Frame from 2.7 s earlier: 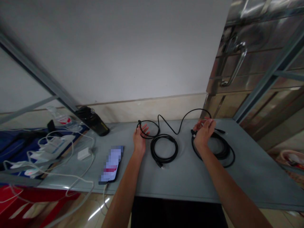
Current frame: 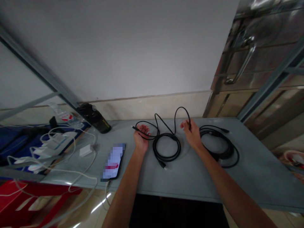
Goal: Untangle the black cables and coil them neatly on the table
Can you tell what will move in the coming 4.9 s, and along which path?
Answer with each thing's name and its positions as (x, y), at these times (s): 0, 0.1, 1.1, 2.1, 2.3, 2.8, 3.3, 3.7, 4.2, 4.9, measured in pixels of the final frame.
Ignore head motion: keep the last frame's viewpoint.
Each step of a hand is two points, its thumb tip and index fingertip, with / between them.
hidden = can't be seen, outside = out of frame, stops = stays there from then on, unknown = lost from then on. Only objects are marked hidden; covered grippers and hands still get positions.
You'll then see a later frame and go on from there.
black cable with thick plugs: (163, 125) (163, 125) (157, 128) (157, 128) (157, 128) (157, 127) (157, 126) (159, 125) (162, 126) (164, 128)
left hand: (139, 124)/(144, 126) (139, 124)/(144, 126) (142, 125)/(143, 125) (140, 127)/(142, 124) (141, 127)/(143, 123) (141, 125)/(143, 124) (141, 126)/(141, 123) (138, 124)/(144, 123) (152, 123)/(161, 129) (159, 127)/(165, 128)
right hand: (185, 120)/(183, 125) (181, 123)/(180, 126) (166, 138)/(165, 137) (166, 138)/(166, 138) (166, 138)/(166, 138) (165, 139)/(165, 138) (166, 139)/(165, 138) (165, 137)/(165, 138) (166, 138)/(163, 137) (165, 142)/(161, 139)

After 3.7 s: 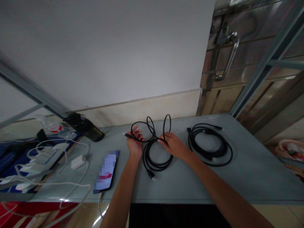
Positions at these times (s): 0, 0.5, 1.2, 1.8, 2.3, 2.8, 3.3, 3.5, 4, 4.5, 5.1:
black cable with thick plugs: (151, 129) (154, 130) (156, 131) (163, 132) (163, 132) (161, 132) (162, 134) (162, 134) (159, 133) (157, 129) (156, 133)
left hand: (130, 130)/(136, 128) (142, 129)/(153, 133) (150, 132)/(157, 131) (162, 140)/(162, 134) (150, 129)/(157, 129) (147, 128)/(156, 129) (150, 130)/(161, 135) (150, 129)/(159, 137) (151, 130)/(153, 139) (147, 130)/(148, 137) (151, 129)/(149, 130)
right hand: (158, 141)/(159, 142) (159, 142)/(156, 141) (159, 145)/(155, 143) (160, 142)/(156, 138) (157, 144)/(155, 140) (157, 145)/(159, 144) (158, 149)/(158, 149) (157, 149)/(158, 148) (160, 146)/(159, 145) (164, 133)/(164, 129) (163, 136)/(163, 135)

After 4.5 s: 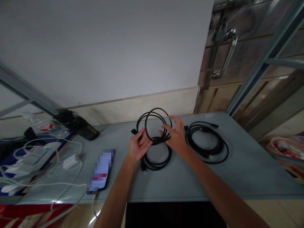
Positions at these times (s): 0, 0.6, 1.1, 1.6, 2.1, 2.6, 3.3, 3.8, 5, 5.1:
black cable with thick plugs: (154, 127) (153, 131) (153, 132) (153, 133) (153, 134) (153, 134) (154, 135) (156, 132) (154, 131) (153, 132)
left hand: (144, 128)/(145, 135) (148, 127)/(146, 128) (145, 128)/(143, 127) (149, 130)/(145, 129) (153, 131)/(147, 128) (153, 131)/(147, 129) (154, 132)/(147, 128) (156, 136)/(148, 128) (153, 133)/(149, 129) (153, 133)/(149, 129)
right hand: (162, 131)/(162, 127) (161, 134)/(160, 133) (163, 138)/(159, 136) (165, 140)/(160, 139) (164, 139)/(161, 139) (165, 140)/(161, 139) (162, 139)/(160, 139) (164, 137)/(161, 136) (165, 134)/(161, 123) (166, 136)/(160, 125)

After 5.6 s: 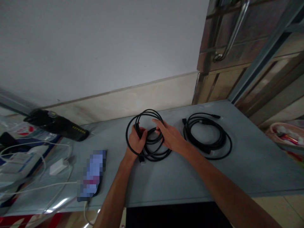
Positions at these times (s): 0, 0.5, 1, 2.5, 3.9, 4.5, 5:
black cable with thick plugs: (146, 131) (150, 124) (145, 148) (154, 162) stops
black cable with one small plug: (208, 136) (208, 136) (208, 136) (208, 133) (243, 86) (153, 127) (153, 132)
left hand: (147, 130)/(142, 125) (137, 125)/(147, 128) (145, 129)/(145, 123) (147, 134)/(149, 129) (150, 133)/(154, 133) (146, 135)/(147, 128) (140, 129)/(146, 127)
right hand: (159, 134)/(152, 121) (155, 128)/(158, 129) (158, 147)/(156, 147) (191, 143)/(195, 140) outside/(281, 81) (161, 123)/(163, 126) (150, 143)/(159, 143)

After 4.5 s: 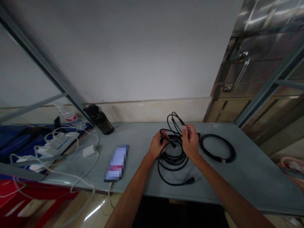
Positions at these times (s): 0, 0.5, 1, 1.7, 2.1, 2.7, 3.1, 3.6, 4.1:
black cable with thick plugs: (173, 160) (173, 160) (173, 160) (173, 157) (173, 156) (165, 152) (164, 151) (163, 150) (166, 150)
black cable with one small plug: (177, 130) (178, 132) (181, 133) (193, 125) (186, 129) (175, 136) (176, 133) (172, 132) (177, 133)
left hand: (167, 137)/(168, 132) (165, 131)/(167, 131) (165, 131)/(166, 129) (176, 142)/(173, 140) (180, 149)/(176, 143) (168, 131)/(170, 128) (167, 134)/(166, 128) (165, 133)/(163, 129) (168, 133)/(173, 132)
right hand: (184, 127)/(183, 131) (173, 141)/(178, 144) (172, 140)/(175, 144) (203, 123)/(198, 136) unknown

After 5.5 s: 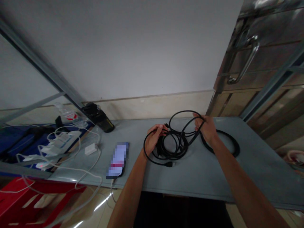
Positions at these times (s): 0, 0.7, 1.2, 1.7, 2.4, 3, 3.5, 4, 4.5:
black cable with one small plug: (186, 125) (224, 77) (211, 114) (185, 121) (170, 130) (173, 135) (190, 152) (193, 136) (168, 126)
left hand: (163, 126)/(166, 129) (168, 134)/(169, 131) (156, 125)/(162, 129) (167, 135)/(167, 130) (144, 121)/(155, 124) (157, 128)/(161, 122) (207, 191)/(199, 166) (197, 143)/(194, 139) (156, 116)/(154, 124)
right hand: (193, 113)/(198, 124) outside/(301, 42) (178, 117)/(184, 134) (166, 134)/(171, 133) (160, 140)/(163, 139) (162, 143)/(163, 142) unknown

